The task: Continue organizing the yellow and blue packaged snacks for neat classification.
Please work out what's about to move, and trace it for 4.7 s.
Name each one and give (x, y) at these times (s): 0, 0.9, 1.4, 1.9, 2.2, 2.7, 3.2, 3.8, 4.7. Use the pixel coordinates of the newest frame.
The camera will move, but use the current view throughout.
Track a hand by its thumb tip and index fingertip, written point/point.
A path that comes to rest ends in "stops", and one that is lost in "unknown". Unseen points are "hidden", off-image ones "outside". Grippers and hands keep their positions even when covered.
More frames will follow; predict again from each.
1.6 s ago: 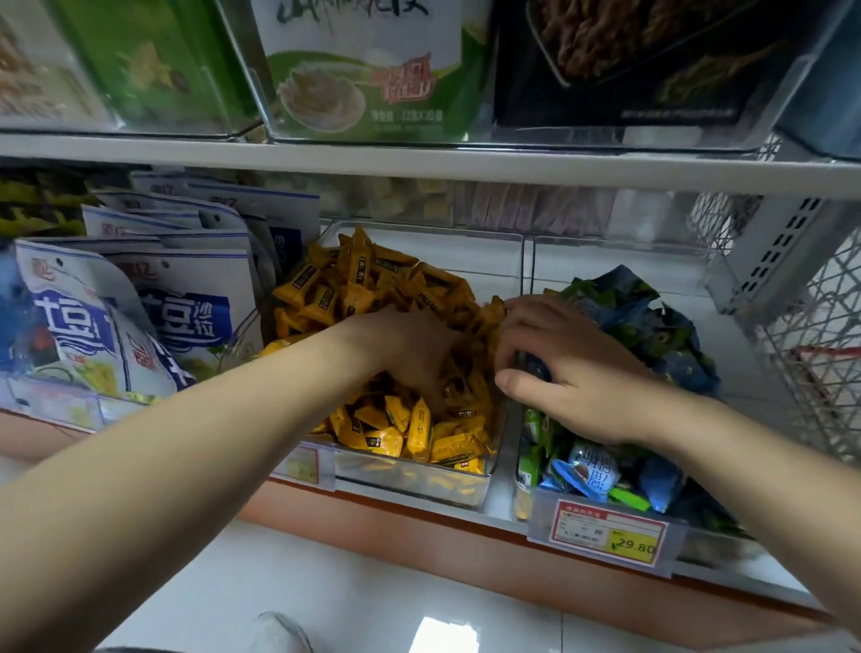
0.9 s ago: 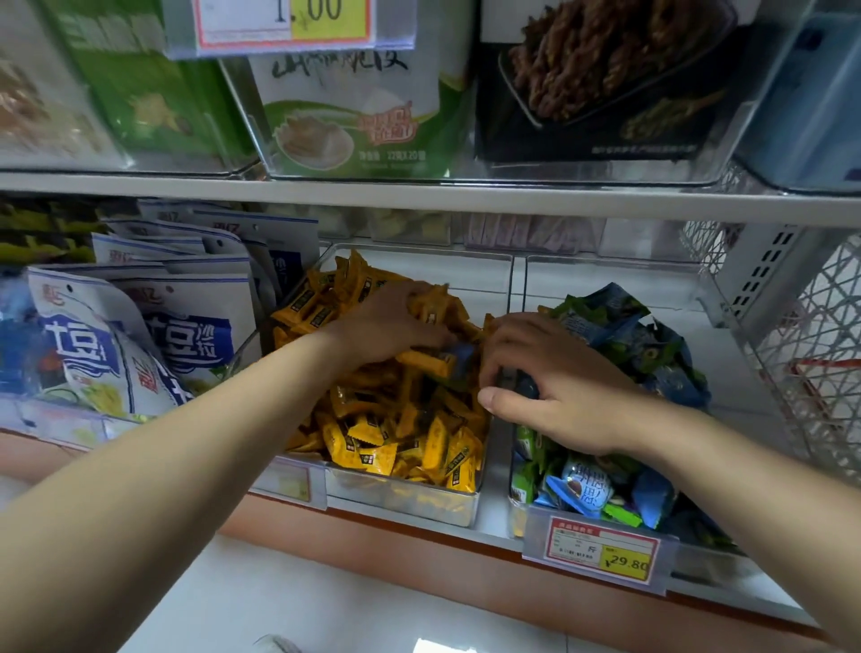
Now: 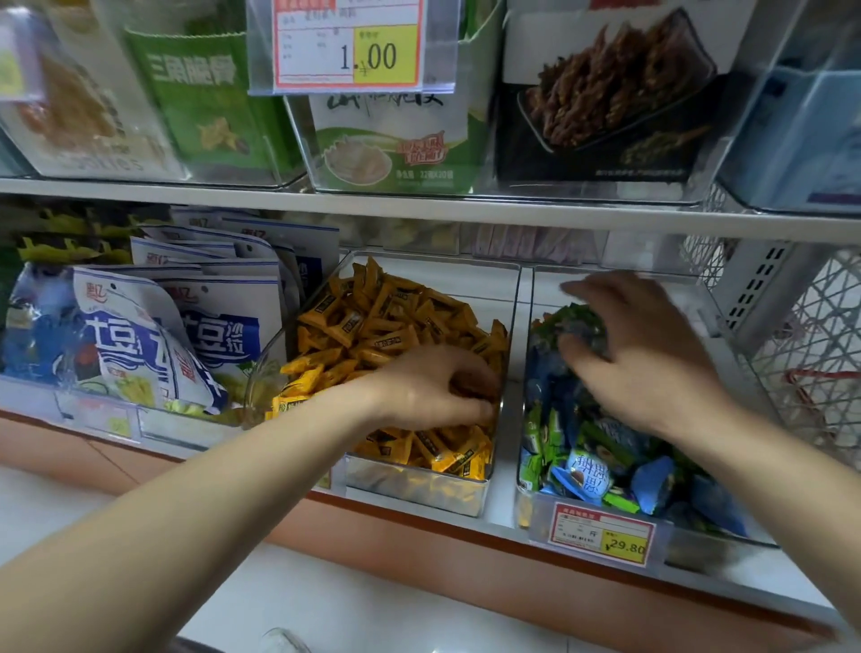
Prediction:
left hand: (492, 404)/(498, 375) (430, 352)/(434, 315) (491, 421)/(493, 368) (483, 435)/(493, 398) (466, 346)/(466, 316) (435, 336)/(448, 280) (500, 350)/(498, 308) (484, 397)/(500, 361) (464, 331)/(470, 320)
right hand: (558, 332)/(561, 285) (487, 403)/(494, 394) (488, 403)/(495, 391) (486, 404)/(496, 395) (488, 404)/(496, 394) (489, 405)/(489, 392) (489, 410)/(487, 352) (488, 414)/(491, 361) (487, 412)/(488, 360)

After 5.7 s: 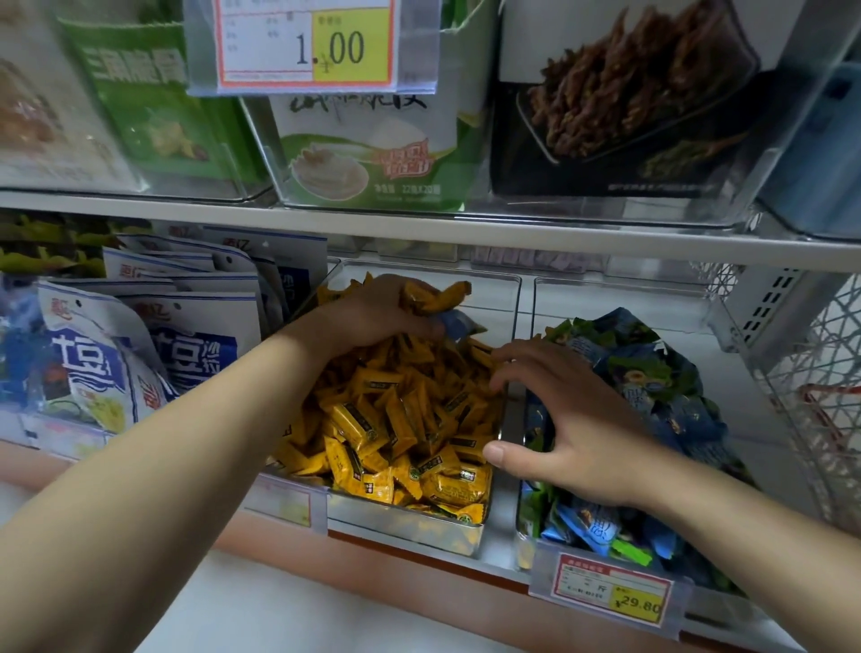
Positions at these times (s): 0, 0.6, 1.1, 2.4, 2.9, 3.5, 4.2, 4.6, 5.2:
small blue-green snack packet: (457, 324) (525, 321) hidden hidden hidden hidden hidden hidden hidden
left hand: (444, 330)/(450, 310) (437, 341)/(451, 327) (475, 497)/(489, 466) (369, 384)/(378, 341) (338, 483)/(297, 367) (337, 483)/(306, 376) (340, 485)/(314, 383) (339, 485)/(313, 389) (320, 491)/(313, 391)
right hand: (487, 448)/(486, 387) (513, 334)/(519, 337) (504, 414)/(497, 363) (404, 452)/(380, 423) (410, 476)/(410, 449) (386, 497)/(340, 441) (354, 491)/(325, 466) (386, 445)/(367, 422) (348, 573)/(351, 505)

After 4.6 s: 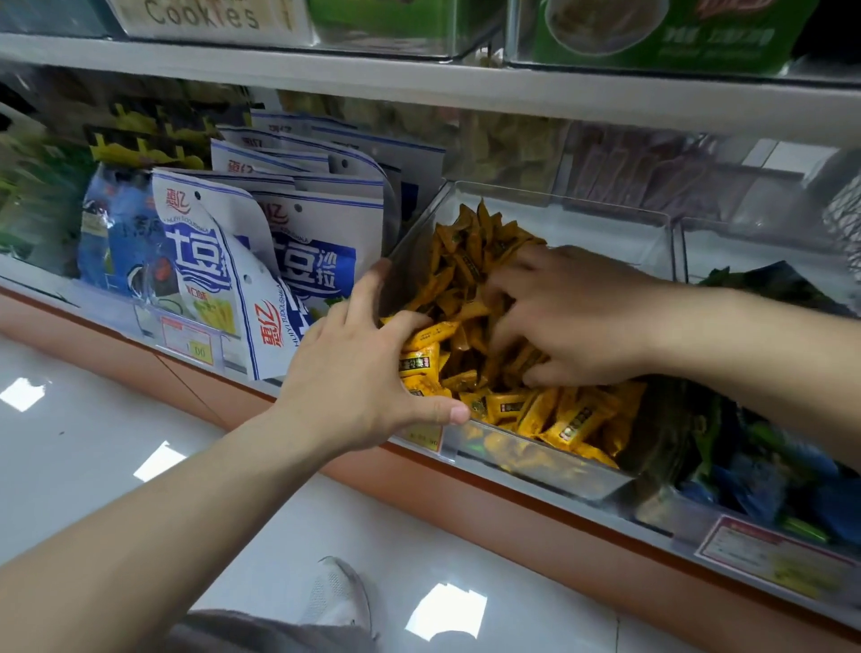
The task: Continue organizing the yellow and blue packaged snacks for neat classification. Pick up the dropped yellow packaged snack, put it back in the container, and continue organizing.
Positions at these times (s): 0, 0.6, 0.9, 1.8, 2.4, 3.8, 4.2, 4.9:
small green-blue snack packet with barcode: hidden hidden hidden (499, 302) (781, 301) hidden hidden hidden
left hand: (471, 413)/(429, 312) (449, 416)/(430, 315) (450, 416)/(427, 315) (499, 310)/(479, 288) (591, 324)/(578, 297) (404, 399)/(373, 269) (401, 396)/(366, 271) (406, 396)/(363, 266)
right hand: (511, 379)/(485, 354) (469, 499)/(459, 435) (472, 484)/(470, 428) (518, 336)/(509, 316) (774, 313)/(767, 277) (437, 362)/(431, 361) (372, 384)/(384, 389) (479, 375)/(464, 347)

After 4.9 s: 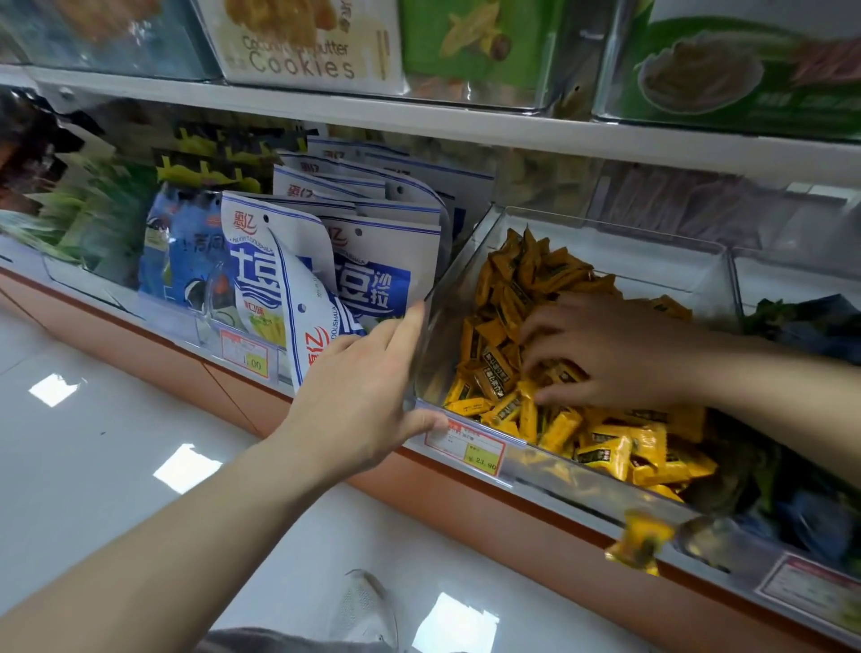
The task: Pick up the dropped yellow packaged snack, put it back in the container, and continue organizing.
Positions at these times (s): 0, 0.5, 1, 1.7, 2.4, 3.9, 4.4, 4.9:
small yellow snack packet: (640, 541) (640, 541) (640, 541) (640, 541) (640, 541) (449, 573) (522, 593) (565, 386)
left hand: (459, 417)/(421, 289) (489, 427)/(431, 282) (501, 435)/(436, 284) (502, 439)/(437, 289) (577, 367)/(549, 304) (444, 580)/(439, 566) (527, 577)/(512, 590) (603, 438)/(578, 385)
right hand: (530, 398)/(512, 369) (468, 342)/(469, 295) (548, 384)/(535, 363) (459, 372)/(474, 335) (680, 317)/(685, 311) (500, 619)/(498, 595) (532, 600)/(534, 617) (615, 383)/(605, 332)

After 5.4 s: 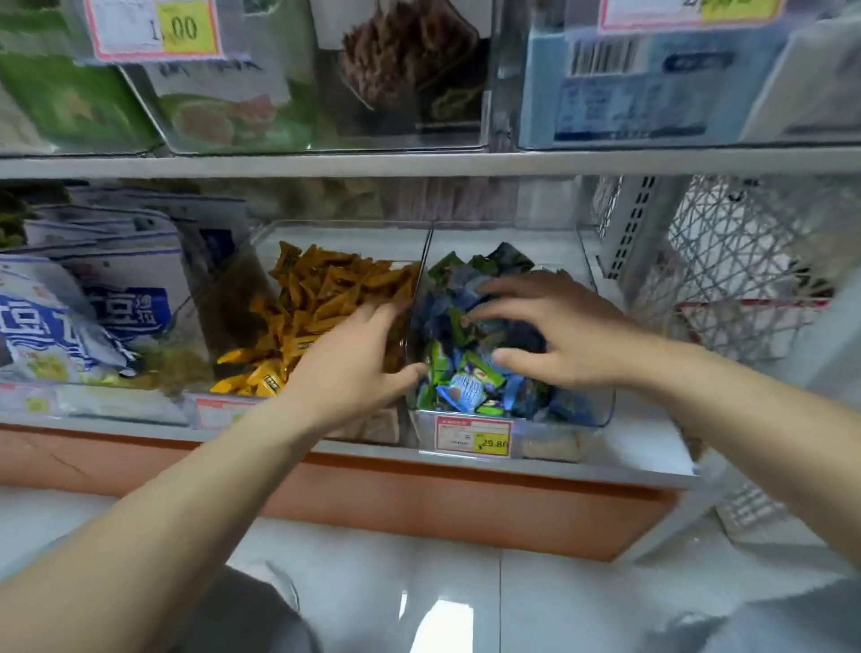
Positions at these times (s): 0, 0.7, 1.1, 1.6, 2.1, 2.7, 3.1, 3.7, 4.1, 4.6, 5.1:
small yellow snack packet: hidden hidden hidden (550, 409) (604, 319) (608, 319) (611, 316) (601, 317) (602, 317) (585, 298) (517, 302)
small yellow snack packet: hidden hidden hidden hidden hidden hidden hidden hidden (561, 420) (569, 346) (484, 283)
left hand: (426, 365)/(408, 293) (575, 442)/(579, 417) (568, 477)/(584, 405) (567, 441)/(579, 419) (596, 356)/(560, 325) (571, 457)/(582, 405) (567, 469)/(575, 389) (559, 481)/(572, 420) (569, 439)/(579, 421) (552, 324)/(555, 307) (504, 279)/(493, 262)
right hand: (490, 350)/(470, 317) (581, 350)/(591, 285) (585, 353)/(583, 285) (576, 352)/(585, 282) (610, 316)/(585, 304) (602, 330)/(595, 326) (595, 328)/(619, 336) (593, 330)/(584, 320) (594, 330)/(591, 327) (578, 312)/(568, 310) (484, 318)/(466, 301)

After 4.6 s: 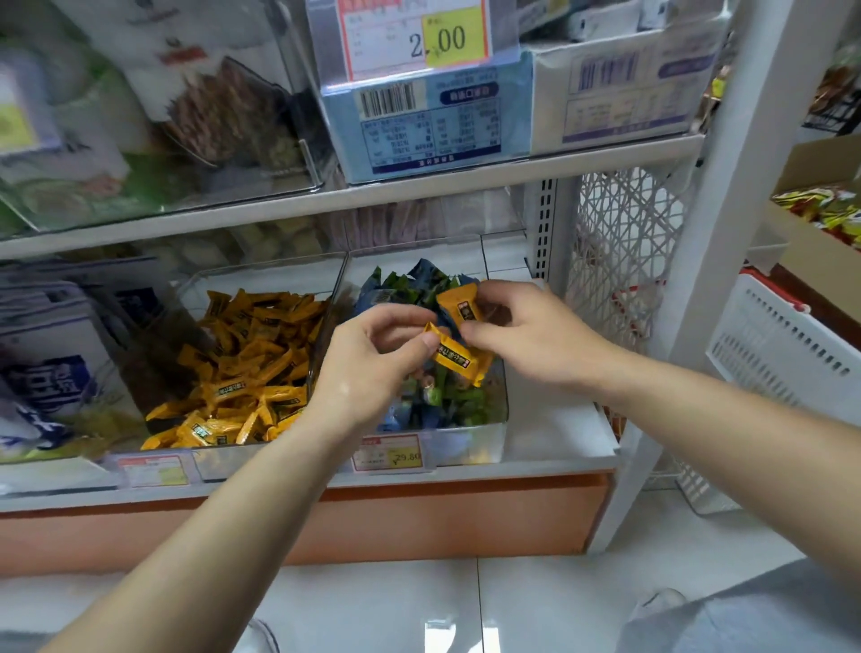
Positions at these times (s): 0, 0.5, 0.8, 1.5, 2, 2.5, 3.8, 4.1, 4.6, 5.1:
small yellow snack packet: (463, 307) (396, 321) hidden hidden hidden hidden hidden hidden hidden hidden
small yellow snack packet: (453, 354) (362, 308) (236, 306) hidden hidden hidden hidden hidden hidden hidden
small yellow snack packet: hidden hidden hidden hidden hidden (477, 430) (321, 378) (316, 410) (321, 414) (311, 412)
left hand: (434, 336)/(435, 319) (377, 302)/(370, 287) (257, 308)/(243, 294) (480, 453)/(491, 413) (479, 482)/(478, 427) (492, 451)/(496, 422) (344, 386)/(340, 368) (336, 415)/(335, 398) (340, 418)/(341, 400) (333, 420)/(332, 406)
right hand: (458, 321)/(450, 320) (366, 341)/(350, 327) (353, 342)/(356, 304) (478, 356)/(474, 299) (481, 352)/(483, 293) (479, 355)/(479, 297) (384, 405)/(385, 390) (415, 471)/(443, 433) (401, 498)/(402, 446) (408, 496)/(432, 451)

